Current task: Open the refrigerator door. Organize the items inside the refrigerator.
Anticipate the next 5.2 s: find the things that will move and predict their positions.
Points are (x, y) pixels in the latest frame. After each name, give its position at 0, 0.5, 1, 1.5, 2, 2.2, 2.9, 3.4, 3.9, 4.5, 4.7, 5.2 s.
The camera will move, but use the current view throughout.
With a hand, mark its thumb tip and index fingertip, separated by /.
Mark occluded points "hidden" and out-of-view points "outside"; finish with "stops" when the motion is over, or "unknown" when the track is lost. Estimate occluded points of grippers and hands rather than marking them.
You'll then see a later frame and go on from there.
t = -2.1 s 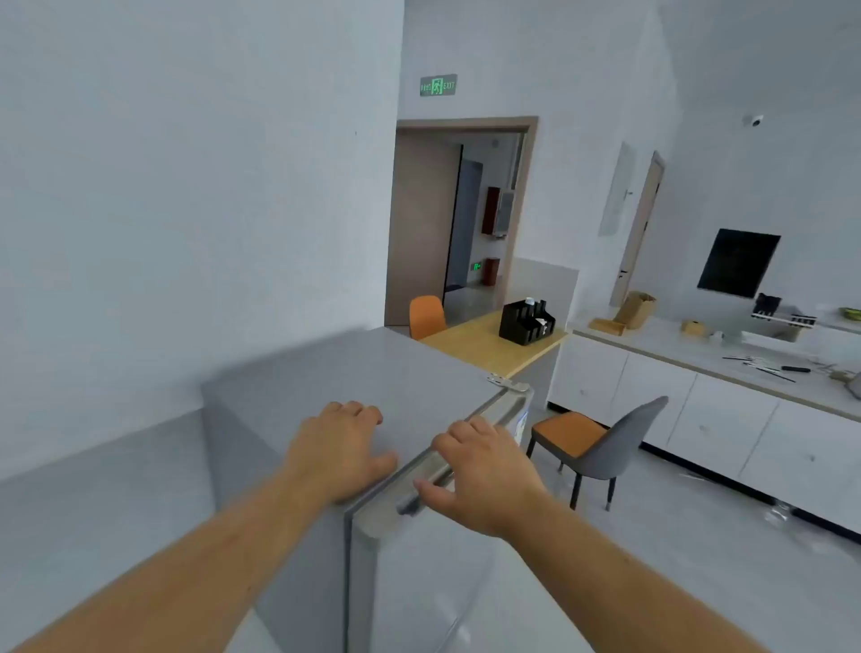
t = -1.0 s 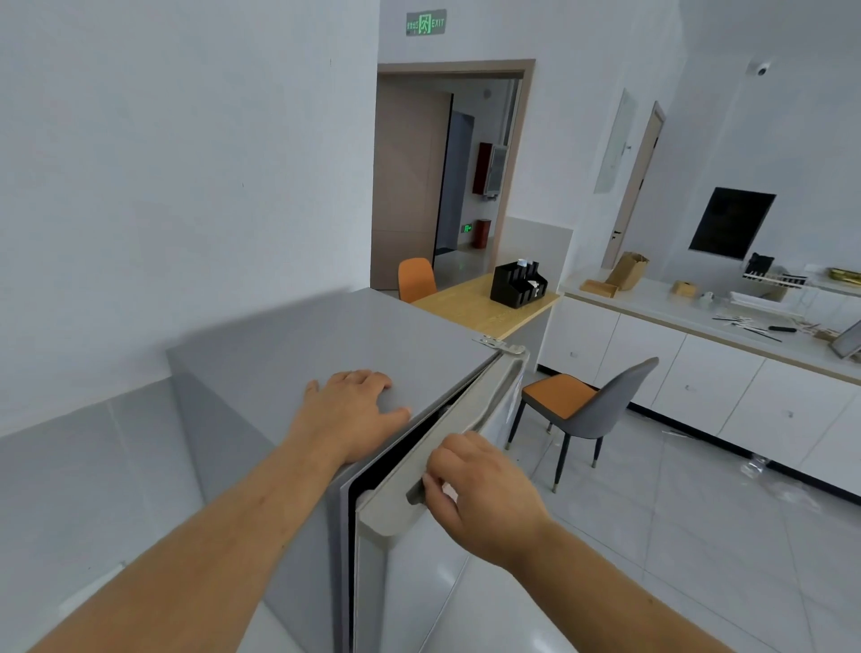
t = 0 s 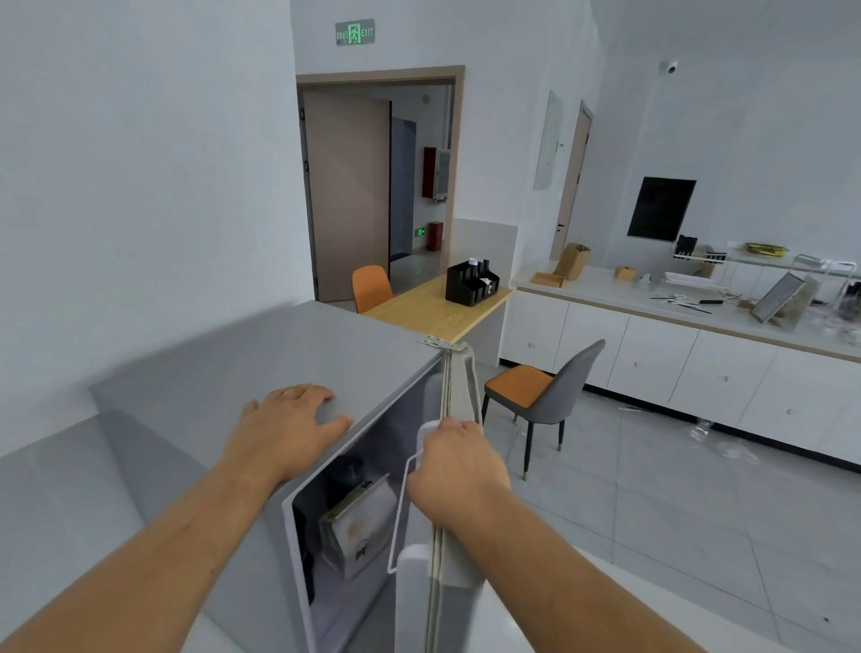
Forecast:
grey mini fridge door: (448, 518) (488, 511) (507, 516) (528, 507) (551, 497) (558, 495) (561, 481) (561, 472) (556, 461) stops
left hand: (345, 412)/(329, 392) (343, 413)/(329, 396) (341, 414)/(327, 396) (341, 414)/(327, 396) (342, 413)/(329, 396) (343, 413)/(328, 397) (343, 413)/(328, 397) (344, 412)/(328, 399) (365, 425)/(359, 407) (440, 524)/(416, 475) (426, 539)/(398, 489) (380, 524)/(353, 483)
right hand: (425, 468)/(434, 450) (487, 460)/(497, 436) (516, 460)/(527, 438) (552, 451)/(562, 440) (606, 437)/(597, 424) (612, 434)/(603, 417) (622, 427)/(614, 401) (615, 424)/(612, 380) (562, 432)/(574, 390) (468, 526)/(462, 463) (435, 543)/(432, 486) (388, 524)/(381, 475)

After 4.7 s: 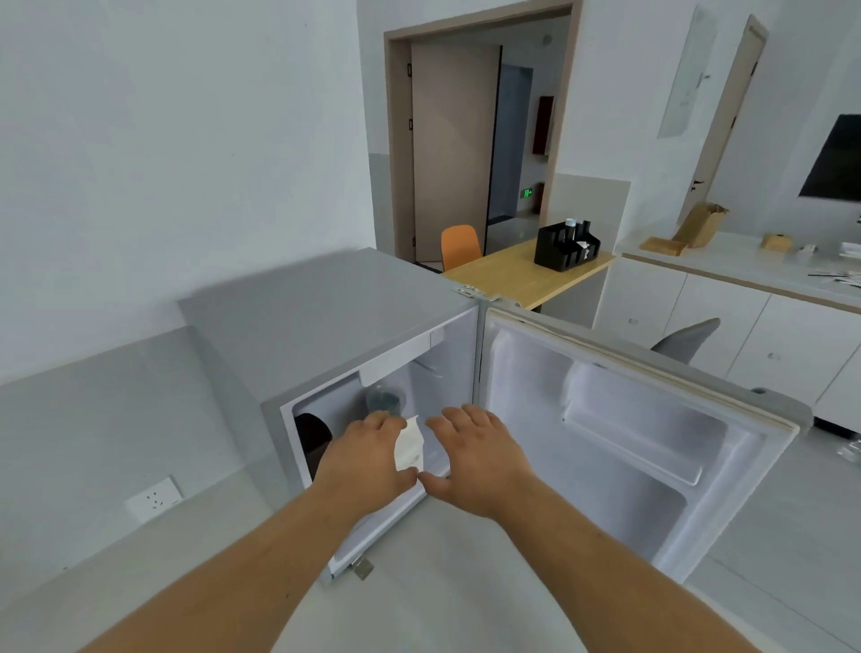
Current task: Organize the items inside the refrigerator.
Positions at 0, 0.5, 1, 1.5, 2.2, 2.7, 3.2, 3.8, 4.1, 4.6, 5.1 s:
white paper bag: (408, 447) (408, 447) (404, 455) (431, 483) (428, 422) (417, 409) stops
clear round plastic lid: (385, 396) (385, 396) (385, 396) (385, 396) (385, 396) (385, 396) (384, 398) (396, 450) (398, 460) (392, 448) (392, 448)
clear plastic tray: hidden hidden hidden (358, 455) (358, 455) (358, 455) (358, 455) (358, 455) (358, 455) (358, 455) (382, 454)
left hand: (414, 470)/(399, 421) (398, 456)/(381, 415) (383, 459)/(374, 434) (406, 441)/(408, 431) (434, 444)/(429, 432) (419, 435)/(415, 424) (368, 395)/(363, 396) (385, 464)/(380, 453) (393, 469)/(382, 462) (387, 470)/(361, 456) (387, 471)/(381, 456)
right hand: (415, 473)/(429, 423) (404, 456)/(405, 413) (416, 436)/(411, 427) (448, 442)/(446, 446) (443, 414)/(443, 414) (432, 396)/(428, 391) (405, 394)/(408, 386) (421, 453)/(418, 445) (421, 465)/(419, 452) (406, 479)/(394, 471) (386, 455)/(413, 433)

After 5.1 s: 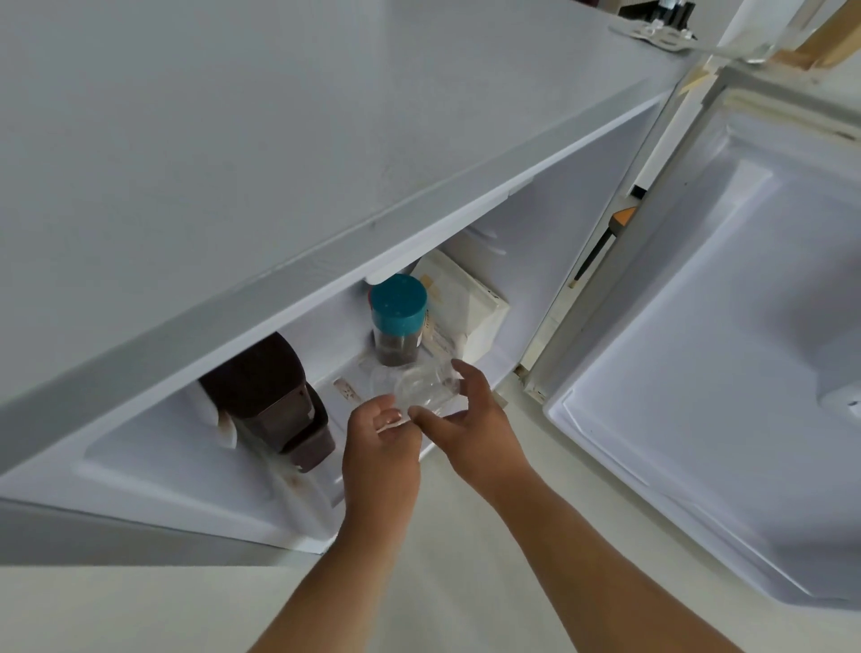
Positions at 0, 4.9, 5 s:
dark brown container: (262, 392) (306, 400) (308, 400)
clear plastic tray: (397, 390) hidden (346, 437)
right hand: (408, 404)/(451, 354) (339, 415)/(321, 375) (387, 390)/(381, 354)

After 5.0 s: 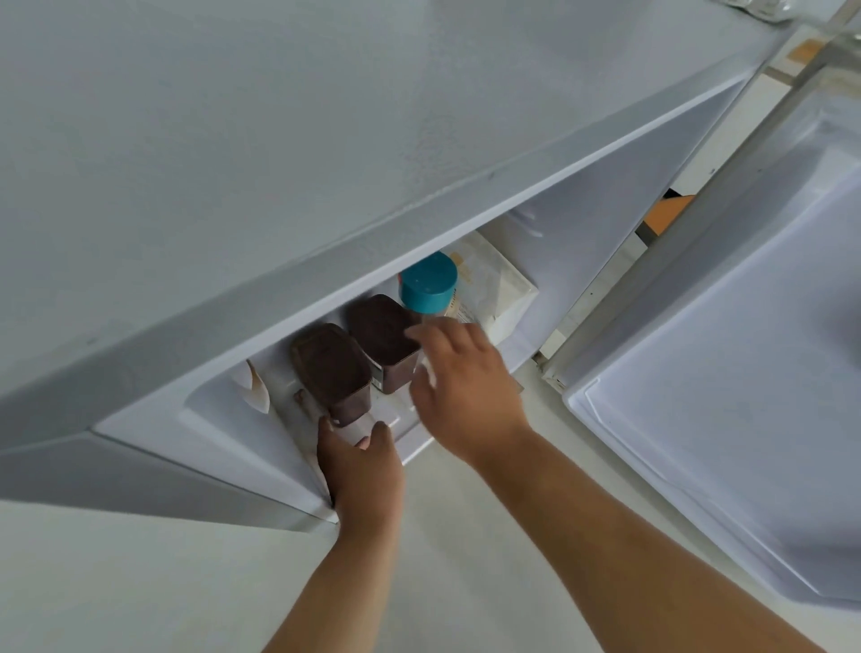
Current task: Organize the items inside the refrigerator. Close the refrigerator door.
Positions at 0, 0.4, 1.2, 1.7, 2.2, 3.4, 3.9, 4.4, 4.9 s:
clear round plastic lid: (455, 362) (442, 368) (517, 391) (529, 414) (541, 416) (618, 466) (729, 580) outside outside
clear ridged plastic cup lid: hidden hidden (472, 362) (464, 365) (470, 384) (524, 442) (594, 530) outside outside
left hand: (375, 423)/(333, 409) (438, 431)/(417, 407) (485, 402)/(465, 334) (460, 399)/(456, 351) (467, 413)/(462, 355) (533, 481)/(517, 399) (605, 592)/(597, 470) outside/(741, 564) outside
right hand: (421, 365)/(415, 329) (440, 373)/(446, 319) (511, 406)/(522, 361) (520, 425)/(529, 377) (533, 425)/(544, 379) (605, 475)/(618, 419) (710, 591)/(719, 505) outside outside

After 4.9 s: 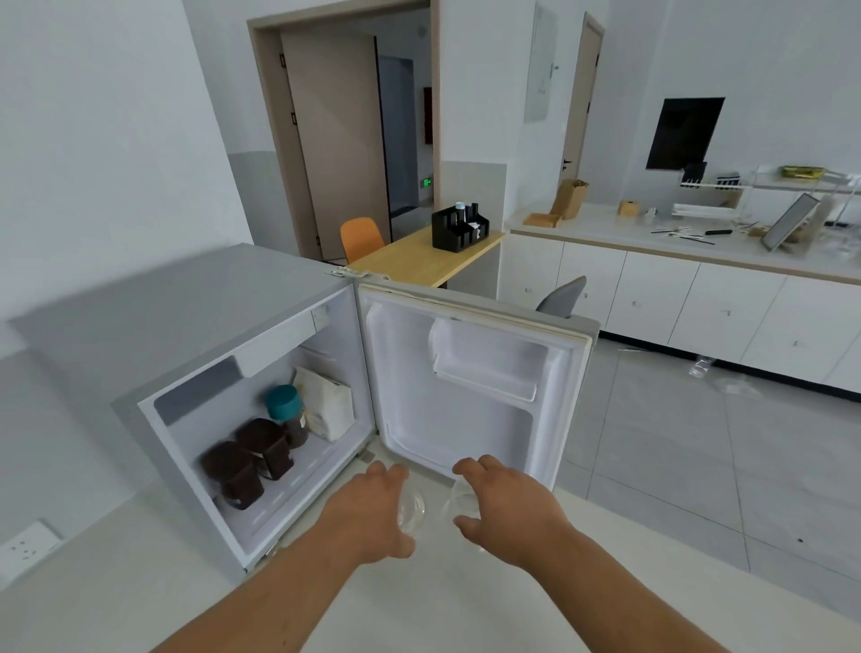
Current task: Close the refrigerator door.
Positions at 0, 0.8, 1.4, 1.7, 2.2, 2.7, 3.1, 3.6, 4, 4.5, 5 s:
clear round plastic lid: (463, 509) (326, 550) (225, 558) (195, 571) (156, 590) (156, 589) (161, 590) (162, 588) (168, 587) (155, 585) (148, 584)
clear ridged plastic cup lid: (408, 509) (281, 560) (189, 576) (162, 587) (132, 601) (146, 590) (163, 580) (169, 584) (174, 583) (157, 577) (157, 579)
left hand: (414, 544)/(404, 468) (289, 595)/(286, 514) (188, 615)/(192, 547) (155, 625)/(165, 557) (124, 632)/(140, 567) (137, 614)/(155, 555) (153, 602)/(174, 545) (158, 608)/(181, 551) (162, 607)/(186, 550) (152, 596)/(174, 536) (143, 569)/(156, 559)
right hand: (456, 511)/(455, 464) (322, 540)/(323, 487) (223, 561)/(230, 510) (193, 579)/(201, 531) (154, 601)/(166, 559) (151, 605)/(167, 566) (157, 605)/(173, 568) (160, 601)/(174, 567) (166, 602)/(180, 569) (154, 599)/(175, 560) (155, 567)/(187, 566)

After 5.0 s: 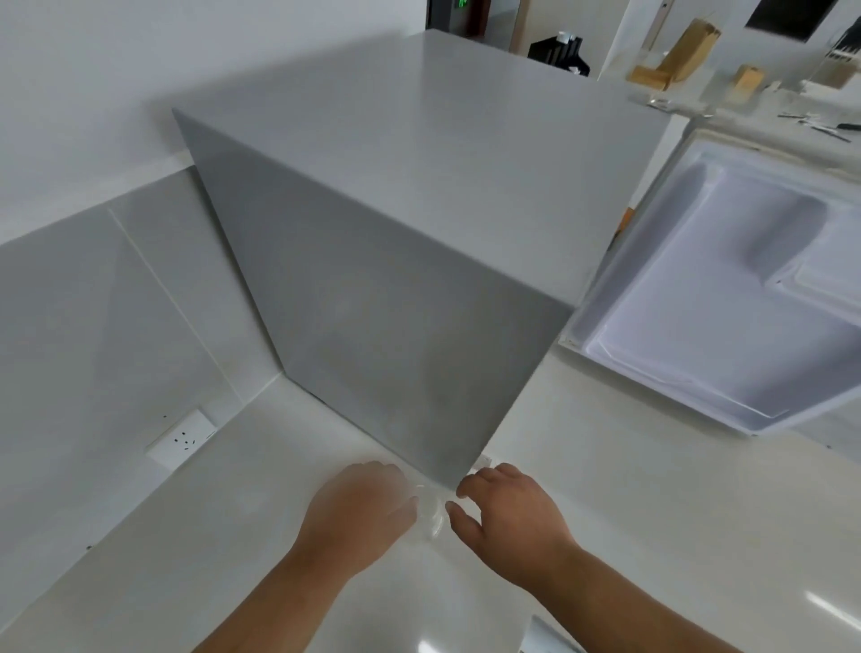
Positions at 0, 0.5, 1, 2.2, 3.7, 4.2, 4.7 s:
grey mini fridge door: (727, 283) (727, 283) (727, 283) (709, 319) (664, 342) (583, 330) (555, 325)
left hand: (414, 495)/(403, 477) (540, 509)/(511, 486) (715, 406)/(669, 369) (660, 170)/(639, 135) (667, 158)/(632, 140) (656, 142)/(640, 137) (656, 144)/(641, 137)
right hand: (451, 501)/(456, 490) (574, 480)/(565, 473) (749, 404)/(710, 389) outside outside/(833, 221) (797, 199)/(750, 231) (765, 189)/(763, 220)

